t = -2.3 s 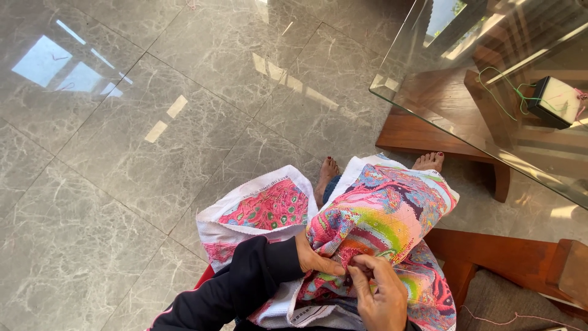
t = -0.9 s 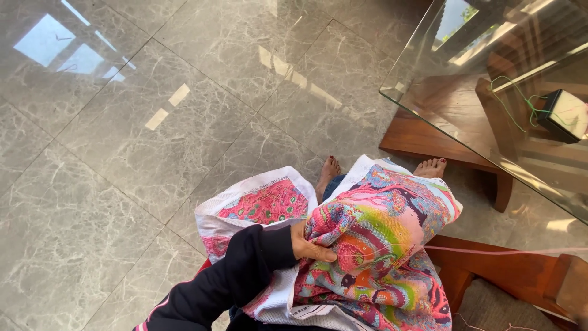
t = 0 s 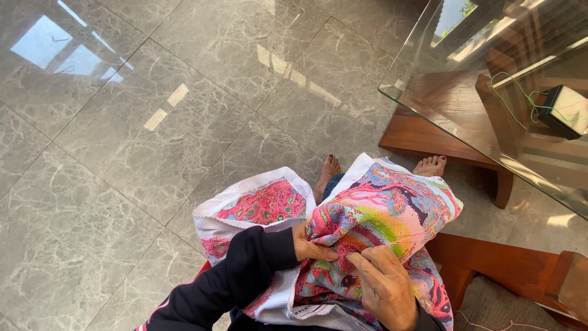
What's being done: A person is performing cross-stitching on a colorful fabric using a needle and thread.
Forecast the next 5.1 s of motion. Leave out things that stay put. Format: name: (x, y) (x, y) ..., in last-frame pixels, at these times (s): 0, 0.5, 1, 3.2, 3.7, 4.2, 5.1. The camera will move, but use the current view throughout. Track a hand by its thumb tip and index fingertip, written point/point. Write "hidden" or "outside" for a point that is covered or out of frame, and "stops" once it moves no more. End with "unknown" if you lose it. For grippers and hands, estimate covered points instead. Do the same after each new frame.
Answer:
needle with pink thread: (360, 251) (368, 247) (355, 247) (489, 316) (358, 258) stops
right hand: (355, 264)/(349, 253) (357, 262)/(349, 254) (356, 258)/(350, 257) (540, 329)/(533, 322) (359, 269)/(354, 258) (358, 270)/(351, 258) (355, 262)/(352, 262)

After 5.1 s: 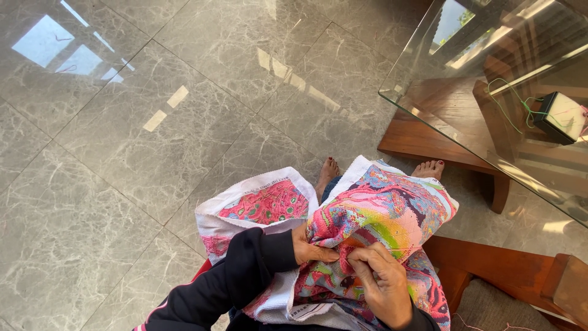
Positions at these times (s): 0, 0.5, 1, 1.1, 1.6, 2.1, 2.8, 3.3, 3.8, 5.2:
needle with pink thread: (354, 253) (367, 249) (368, 255) (366, 251) (419, 255) (474, 266) (358, 248) (360, 247) (361, 247) (355, 250)
left hand: (338, 259)/(346, 245) (338, 258)/(347, 246) (341, 268)/(357, 241) (339, 268)/(355, 240) (334, 259)/(348, 233) (342, 261)/(354, 231) (334, 258)/(346, 239) (334, 259)/(345, 242) (336, 258)/(345, 242) (344, 267)/(352, 250)
right hand: (352, 259)/(349, 259) (351, 258)/(349, 259) (342, 262)/(340, 255) (342, 263)/(341, 252) (459, 272)/(422, 269) (548, 254)/(529, 235) (352, 263)/(346, 252) (354, 262)/(346, 252) (354, 264)/(344, 256) (338, 267)/(336, 259)

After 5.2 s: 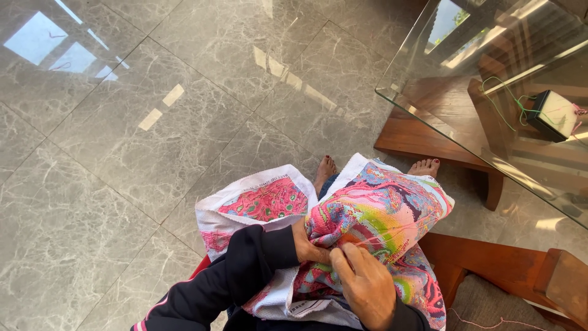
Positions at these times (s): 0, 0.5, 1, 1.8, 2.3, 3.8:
colorful cross-stitch fabric: (352, 231) (349, 227) (352, 228) (350, 228) (351, 228) (342, 222)
needle with pink thread: (354, 244) (427, 257) (504, 270) (350, 249) (348, 247) hidden
left hand: (343, 260)/(351, 243) (338, 257)/(347, 224) (336, 261)/(349, 230) (335, 259)/(351, 230) (338, 259)/(350, 235) (341, 243)/(348, 215)

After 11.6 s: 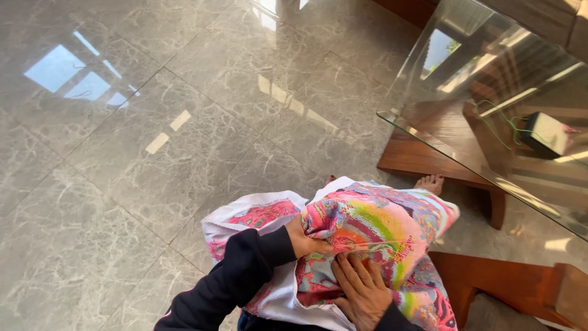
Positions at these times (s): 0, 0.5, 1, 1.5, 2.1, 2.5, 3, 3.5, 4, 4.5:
needle with pink thread: (367, 245) (351, 249) (416, 261) (491, 274) (343, 236) (355, 247) (356, 245) (356, 247) (357, 244) (360, 249)
left hand: (334, 247)/(342, 229) (329, 255)/(336, 240) (330, 251)/(338, 222) (334, 264)/(345, 227) (330, 258)/(342, 235) (331, 256)/(343, 234) (329, 255)/(343, 231) (332, 254)/(342, 232) (334, 254)/(343, 240) (333, 265)/(348, 243)
right hand: (336, 303)/(337, 268) (334, 254)/(339, 250) unknown

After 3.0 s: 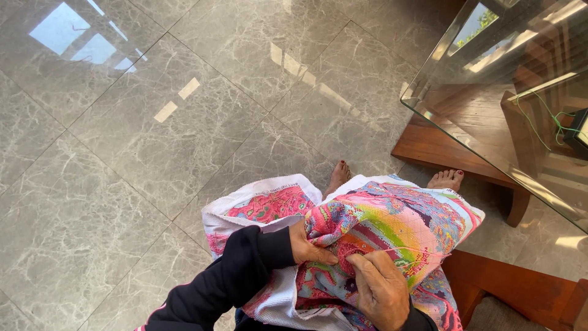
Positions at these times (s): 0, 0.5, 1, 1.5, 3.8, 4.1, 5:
needle with pink thread: (367, 251) (368, 253) (369, 249) (372, 255) (377, 274) (358, 269) (354, 265)
left hand: (338, 261)/(354, 234) (340, 260)/(353, 235) (343, 259)/(353, 243) (341, 274)/(359, 249) (337, 276)/(354, 248) (340, 278)/(355, 253) (342, 279)/(361, 247)
right hand: (356, 265)/(350, 255) (353, 262)/(348, 252) (354, 257)/(349, 257) (341, 268)/(343, 257) (400, 281)/(394, 275) (356, 276)/(355, 266) (357, 275)/(349, 264)

